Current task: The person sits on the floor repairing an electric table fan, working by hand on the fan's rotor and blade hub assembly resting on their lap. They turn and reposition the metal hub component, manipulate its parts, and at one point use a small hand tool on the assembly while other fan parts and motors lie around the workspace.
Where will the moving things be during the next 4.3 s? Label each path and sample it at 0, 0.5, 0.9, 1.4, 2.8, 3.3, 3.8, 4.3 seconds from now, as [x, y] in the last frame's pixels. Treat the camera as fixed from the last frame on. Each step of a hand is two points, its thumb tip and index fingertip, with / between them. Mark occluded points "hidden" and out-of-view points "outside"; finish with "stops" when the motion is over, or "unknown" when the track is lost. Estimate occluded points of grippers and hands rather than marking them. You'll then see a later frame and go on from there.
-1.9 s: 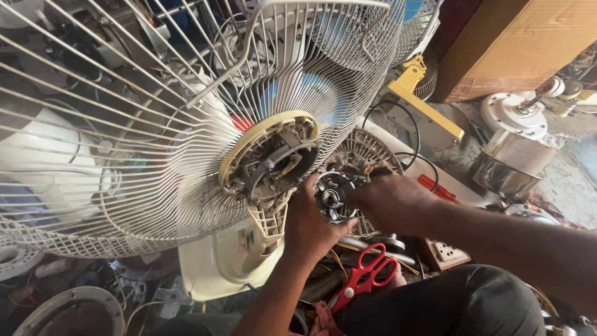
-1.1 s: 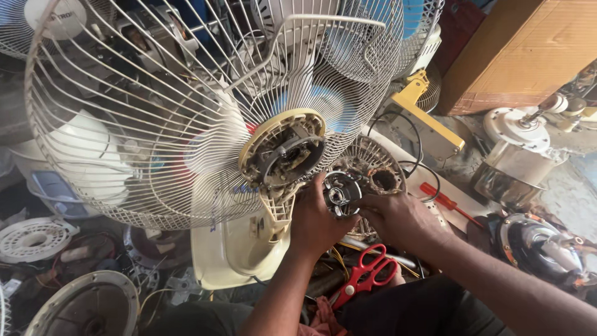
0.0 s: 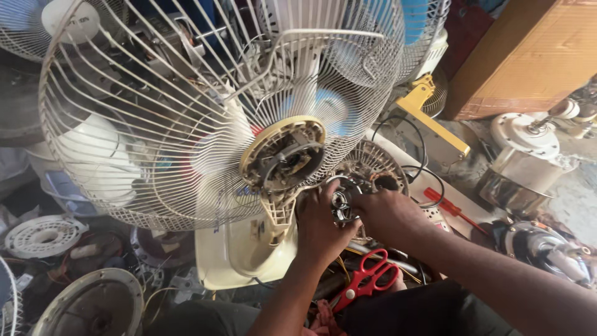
small yellow screwdriver: hidden hidden hidden hidden [367, 213] [374, 217] [355, 205] [369, 190]
left hand: [358, 223]/[335, 179] [354, 219]/[340, 194] [352, 219]/[336, 194] [354, 222]/[334, 196] [356, 227]/[344, 200] [357, 226]/[329, 176] stops
right hand: [357, 212]/[356, 210] [364, 210]/[359, 201] [360, 211]/[353, 204] [363, 217]/[357, 208] [365, 221]/[362, 211] [370, 226]/[361, 208] [365, 211]/[352, 203] [371, 198]/[353, 191]

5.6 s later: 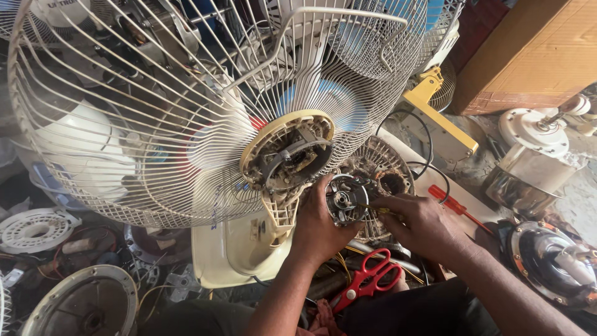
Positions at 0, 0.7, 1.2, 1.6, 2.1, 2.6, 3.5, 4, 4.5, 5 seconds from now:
round metal motor end cover: [346, 199] [345, 198] [350, 203] [357, 209] [360, 208] [360, 208] [359, 207] [359, 207] [348, 205] [346, 206]
small yellow screwdriver: [384, 211] [379, 215] [373, 204] [385, 211] [390, 220] [391, 227] [383, 214] [372, 219] [376, 221] [381, 229]
left hand: [360, 224]/[330, 173] [354, 221]/[329, 174] [364, 224]/[337, 178] [372, 230]/[342, 184] [373, 234]/[345, 184] [374, 233]/[345, 182] [372, 235]/[346, 182] [367, 235]/[345, 184] [345, 217]/[330, 184] [344, 217]/[327, 187]
right hand: [381, 220]/[374, 203] [375, 221]/[366, 206] [371, 210]/[365, 205] [385, 215]/[378, 210] [394, 231]/[391, 215] [394, 237]/[392, 223] [374, 223]/[380, 208] [369, 229]/[363, 210] [381, 229]/[371, 214] [379, 238]/[369, 218]

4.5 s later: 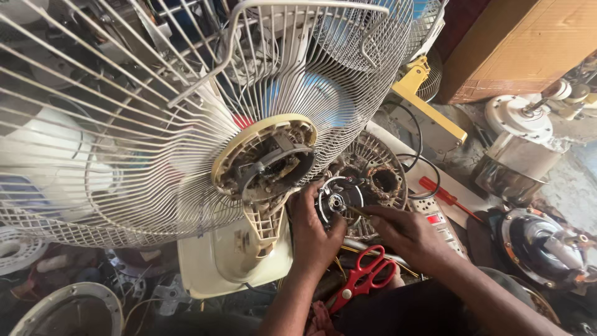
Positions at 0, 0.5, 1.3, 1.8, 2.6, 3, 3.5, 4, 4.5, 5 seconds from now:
round metal motor end cover: [339, 202] [336, 203] [340, 204] [339, 202] [338, 204] [348, 207] [354, 204] [346, 205] [345, 205] [341, 203]
left hand: [336, 214]/[320, 182] [335, 214]/[317, 185] [335, 216]/[323, 186] [339, 209]/[322, 186] [343, 222]/[321, 188] [357, 224]/[338, 190] [369, 231]/[337, 181] [361, 231]/[330, 180] stops
right hand: [373, 224]/[363, 209] [371, 234]/[361, 214] [366, 220]/[365, 217] [371, 225]/[360, 212] [361, 246]/[357, 223] [361, 220]/[358, 217] [372, 217]/[362, 216] [372, 226]/[365, 215] [370, 227]/[363, 213] [359, 222]/[350, 213]

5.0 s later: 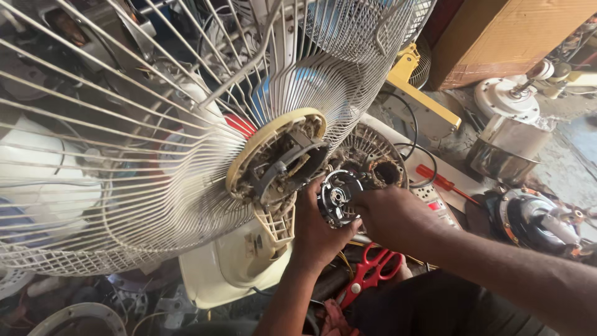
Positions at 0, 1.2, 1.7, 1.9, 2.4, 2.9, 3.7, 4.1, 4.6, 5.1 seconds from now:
left hand: [358, 222]/[323, 178] [357, 217]/[321, 171] [354, 216]/[323, 171] [357, 214]/[326, 170] [361, 216]/[324, 171] [357, 204]/[323, 171] [356, 216]/[321, 170] [357, 218]/[322, 170] [357, 207]/[322, 172] [359, 217]/[323, 171]
right hand: [359, 216]/[349, 207] [362, 214]/[352, 199] [370, 232]/[358, 210] [365, 216]/[357, 202] [365, 217]/[354, 203] [370, 230]/[360, 203] [361, 215]/[354, 203] [363, 217]/[352, 202] [365, 216]/[357, 205] [368, 218]/[358, 202]

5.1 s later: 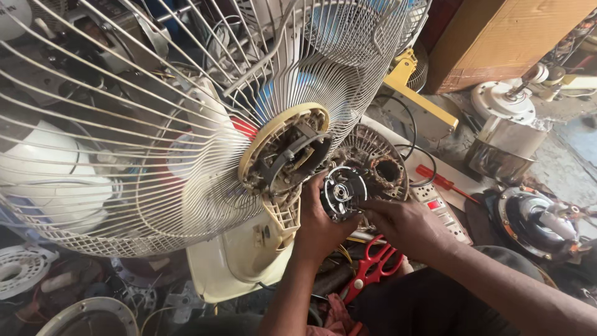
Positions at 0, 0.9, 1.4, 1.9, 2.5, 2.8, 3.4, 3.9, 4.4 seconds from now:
left hand: [361, 217]/[326, 172] [360, 217]/[323, 174] [361, 219]/[325, 174] [364, 220]/[329, 174] [364, 221]/[329, 174] [364, 224]/[330, 176] [364, 221]/[329, 177] [369, 224]/[336, 183] [366, 218]/[332, 174]
right hand: [371, 218]/[360, 203] [363, 214]/[354, 200] [364, 219]/[360, 205] [374, 220]/[364, 201] [375, 225]/[362, 206] [377, 228]/[361, 207] [373, 218]/[362, 207] [383, 224]/[363, 210] [381, 220]/[370, 201]

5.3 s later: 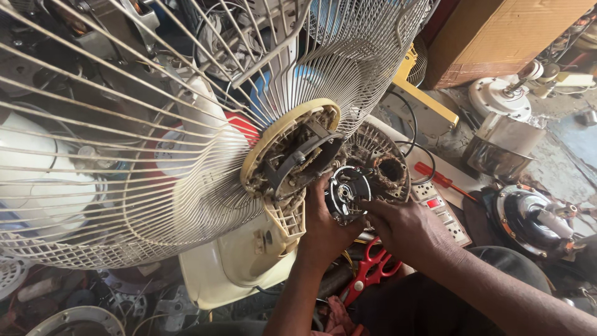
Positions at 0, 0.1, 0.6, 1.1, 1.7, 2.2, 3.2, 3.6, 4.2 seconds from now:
round metal motor end cover: [348, 194] [348, 195] [346, 191] [343, 191] [341, 193] [337, 190] stops
left hand: [367, 217]/[331, 171] [362, 219]/[330, 173] [362, 214]/[327, 169] [359, 213]/[326, 170] [359, 215]/[324, 172] [356, 212]/[320, 168] [356, 211]/[317, 169] [352, 216]/[320, 175] [351, 211]/[318, 169]
right hand: [369, 219]/[363, 206] [370, 219]/[364, 203] [367, 212]/[359, 200] [365, 212]/[358, 201] [361, 213]/[354, 202] [372, 209]/[366, 198] [361, 211]/[352, 201] [367, 217]/[362, 213] [358, 209]/[350, 193]

